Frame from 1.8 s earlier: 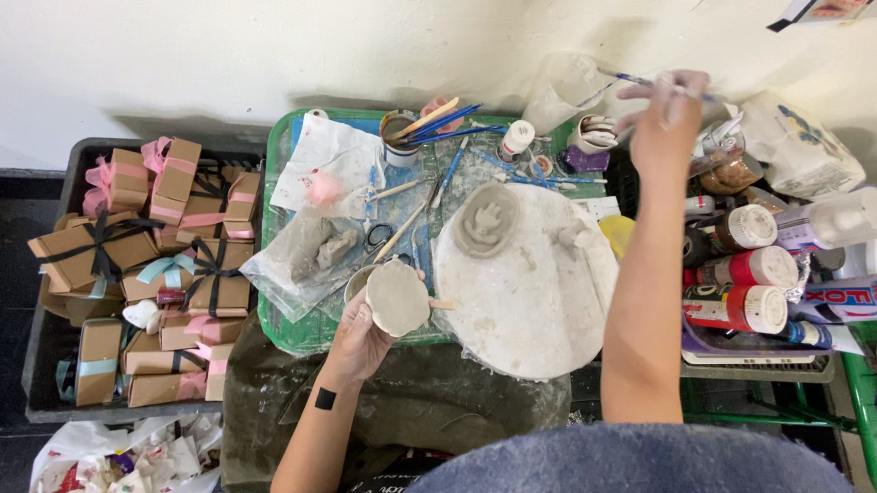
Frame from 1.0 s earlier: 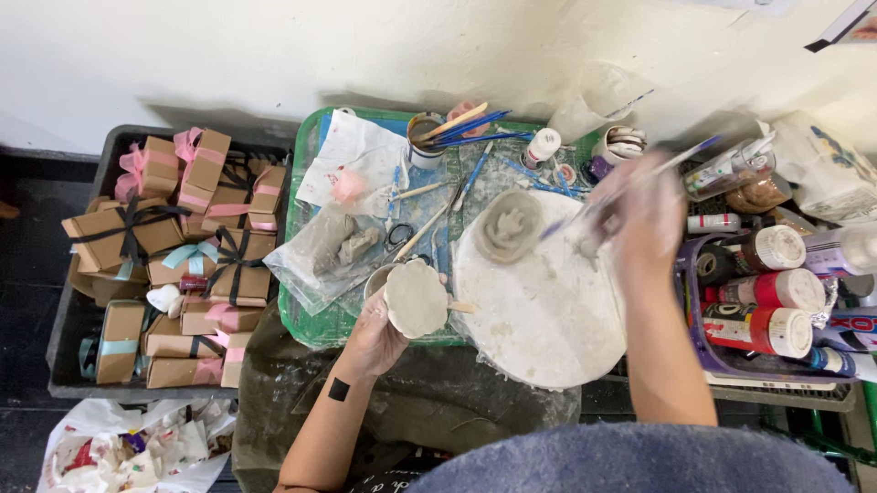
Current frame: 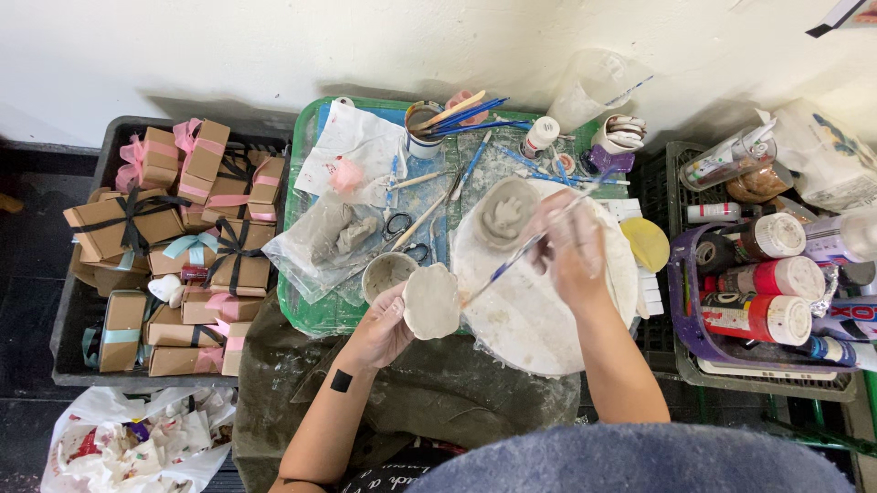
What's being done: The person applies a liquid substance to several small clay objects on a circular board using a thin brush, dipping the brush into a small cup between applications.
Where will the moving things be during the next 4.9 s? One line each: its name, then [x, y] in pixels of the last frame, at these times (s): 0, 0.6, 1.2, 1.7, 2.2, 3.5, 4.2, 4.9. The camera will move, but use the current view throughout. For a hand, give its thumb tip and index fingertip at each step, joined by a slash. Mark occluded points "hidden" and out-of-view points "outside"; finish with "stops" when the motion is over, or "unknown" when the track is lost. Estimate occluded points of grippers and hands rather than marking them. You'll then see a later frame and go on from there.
thin blue and white paintbrush: [540, 236] [535, 225] [532, 242] [494, 253] [502, 233] [561, 272] [524, 360] [524, 314]
small scalloped clay piece: [430, 301] [440, 312] [443, 310] [447, 310] [447, 311] [441, 308] [429, 285] [428, 285]
left hand: [399, 301]/[433, 280] [407, 305]/[444, 289] [412, 304]/[446, 286] [417, 306]/[450, 287] [414, 313]/[454, 292] [411, 308]/[450, 279] [405, 284]/[430, 257] [406, 292]/[423, 256]
right hand: [550, 211]/[538, 227] [554, 202]/[540, 217] [548, 204]/[535, 217] [509, 225]/[499, 234] [522, 208]/[508, 219] [587, 258]/[574, 261] [539, 372]/[524, 353] [555, 309]/[539, 311]

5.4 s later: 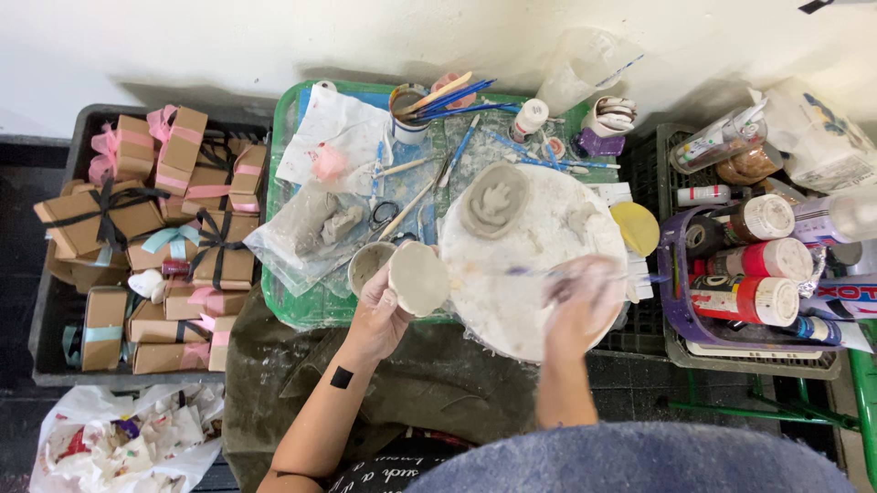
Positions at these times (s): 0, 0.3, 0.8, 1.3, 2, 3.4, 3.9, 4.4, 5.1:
thin blue and white paintbrush: [565, 274] [668, 42] [664, 60] [508, 273] [518, 288] [517, 272] [550, 276] [617, 327] [622, 326]
small scalloped clay piece: [418, 278] [410, 279] [391, 272] [407, 278] [415, 278] [437, 302] [439, 307] [496, 264] [526, 296]
left hand: [390, 292]/[413, 247] [379, 294]/[409, 248] [359, 281]/[393, 241] [379, 293]/[407, 246] [386, 294]/[409, 244] [414, 324]/[441, 272] [417, 328]/[445, 276] [500, 295]/[513, 244] [511, 318]/[546, 278]
right hand: [605, 259]/[577, 265] [663, 36]/[669, 39] [675, 50]/[667, 49] [536, 255]/[525, 258] [547, 272]/[537, 277] [552, 266]/[541, 267] [585, 266]/[568, 268] [652, 338]/[632, 333] [652, 343]/[636, 333]

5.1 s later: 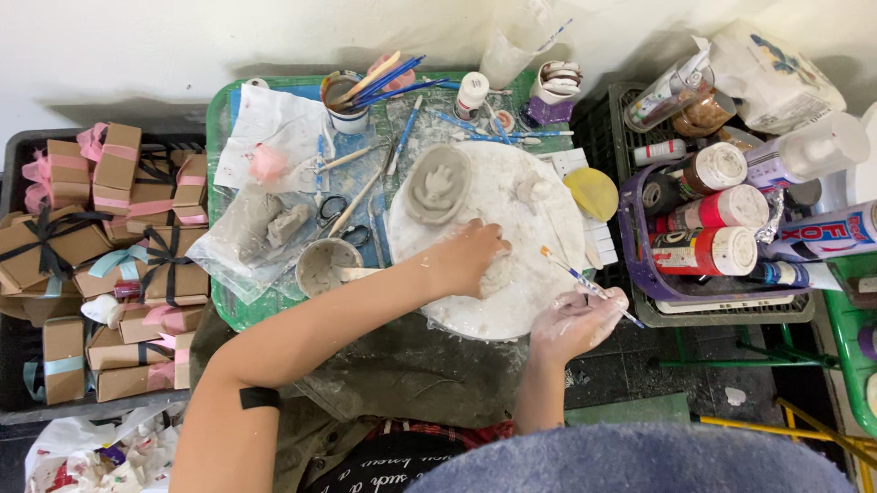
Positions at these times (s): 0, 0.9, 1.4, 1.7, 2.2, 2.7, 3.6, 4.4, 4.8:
thin blue and white paintbrush: [592, 288] [553, 328] [556, 323] [558, 325] [612, 78] [590, 3] [556, 327] stops
left hand: [481, 294]/[511, 250] [423, 331]/[426, 318] [429, 335]/[431, 316] [432, 337]/[434, 319] [437, 346]/[435, 334] [434, 349]/[437, 334] [433, 337]/[440, 317] stops
right hand: [623, 302]/[606, 293] [566, 329]/[566, 325] [568, 324]/[571, 320] [572, 326]/[574, 324] [609, 74]/[604, 75] outside [568, 327]/[561, 321] stops

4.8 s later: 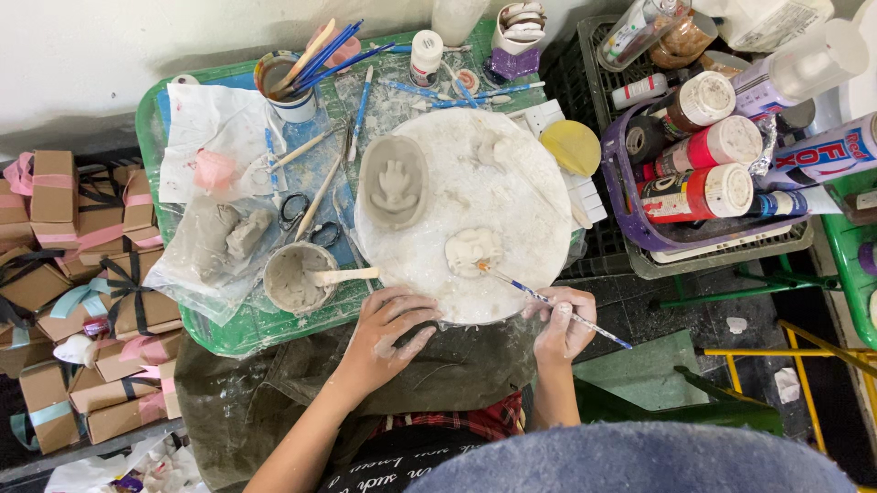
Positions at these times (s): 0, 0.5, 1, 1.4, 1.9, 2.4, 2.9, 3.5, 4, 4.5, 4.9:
thin blue and white paintbrush: [555, 305] [562, 305] [557, 309] [557, 304] [542, 319] [563, 320] [585, 245] [545, 191] [527, 177] [521, 180] [524, 191]
right hand: [566, 304]/[557, 299] [573, 298]/[565, 294] [569, 305]/[559, 302] [569, 298]/[558, 297] [552, 314]/[541, 311] [567, 313]/[554, 311] [574, 246]/[582, 240] [533, 194]/[525, 205] [514, 187]/[511, 194] [509, 184]/[506, 194] [515, 193]/[511, 206]

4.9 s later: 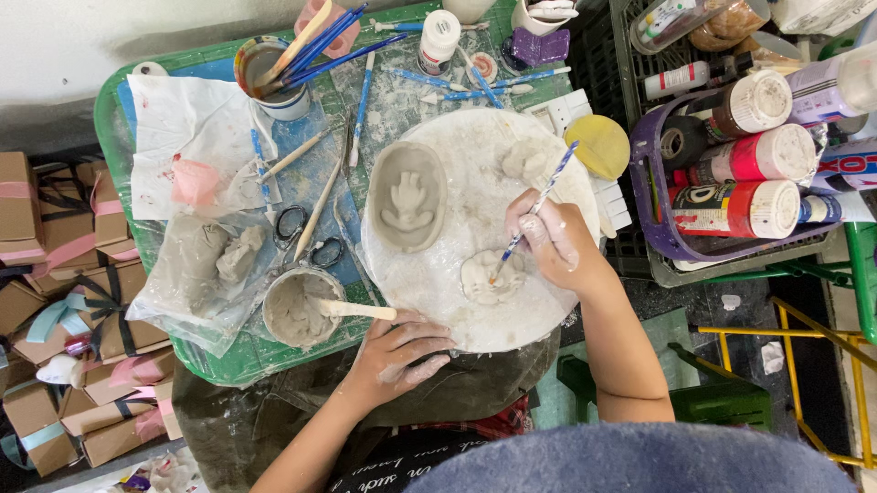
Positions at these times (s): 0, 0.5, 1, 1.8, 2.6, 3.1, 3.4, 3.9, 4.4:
thin blue and white paintbrush: [534, 211] [597, 234] [611, 247] [605, 250] [605, 261] [587, 258] [574, 244] [573, 239] [566, 219]
left hand: [449, 361]/[448, 344] [452, 355]/[446, 337] [496, 332]/[472, 283] [498, 338]/[477, 287] [495, 336]/[465, 277] [464, 336]/[446, 290] stops
right hand: [526, 214]/[520, 226] [599, 242]/[583, 227] [618, 258]/[605, 238] [611, 258]/[597, 240] [600, 265]/[597, 252] [587, 254]/[566, 262] [578, 239]/[558, 250] [571, 230]/[550, 246] [557, 217]/[542, 232]

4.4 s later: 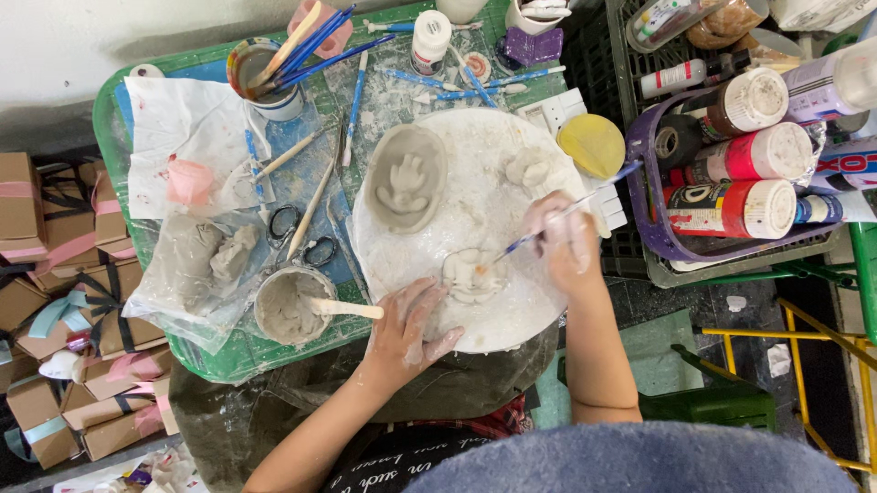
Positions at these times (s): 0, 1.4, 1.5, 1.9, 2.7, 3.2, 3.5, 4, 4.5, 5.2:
thin blue and white paintbrush: [559, 216] [608, 318] [591, 324] [601, 295] [597, 257] [635, 232] [638, 75] outside outside [543, 274]
small scalloped clay piece: [473, 275] [473, 275] [473, 275] [473, 275] [473, 275] [473, 275] [473, 275] [473, 275] [443, 253] [436, 247]
left hand: [460, 330]/[440, 289] [465, 330]/[445, 289] [463, 329]/[446, 289] [463, 327]/[445, 288] [462, 328]/[444, 293] [461, 327]/[444, 293] [461, 326]/[441, 300] [463, 319]/[437, 271] [465, 348]/[420, 276] [449, 331]/[399, 260]
right hand: [550, 214]/[536, 230] [601, 309]/[582, 305] [592, 317]/[579, 315] [615, 291]/[593, 291] [606, 247]/[584, 252] [649, 216]/[625, 228] [657, 70]/[632, 71] outside outside [535, 271]/[553, 272]

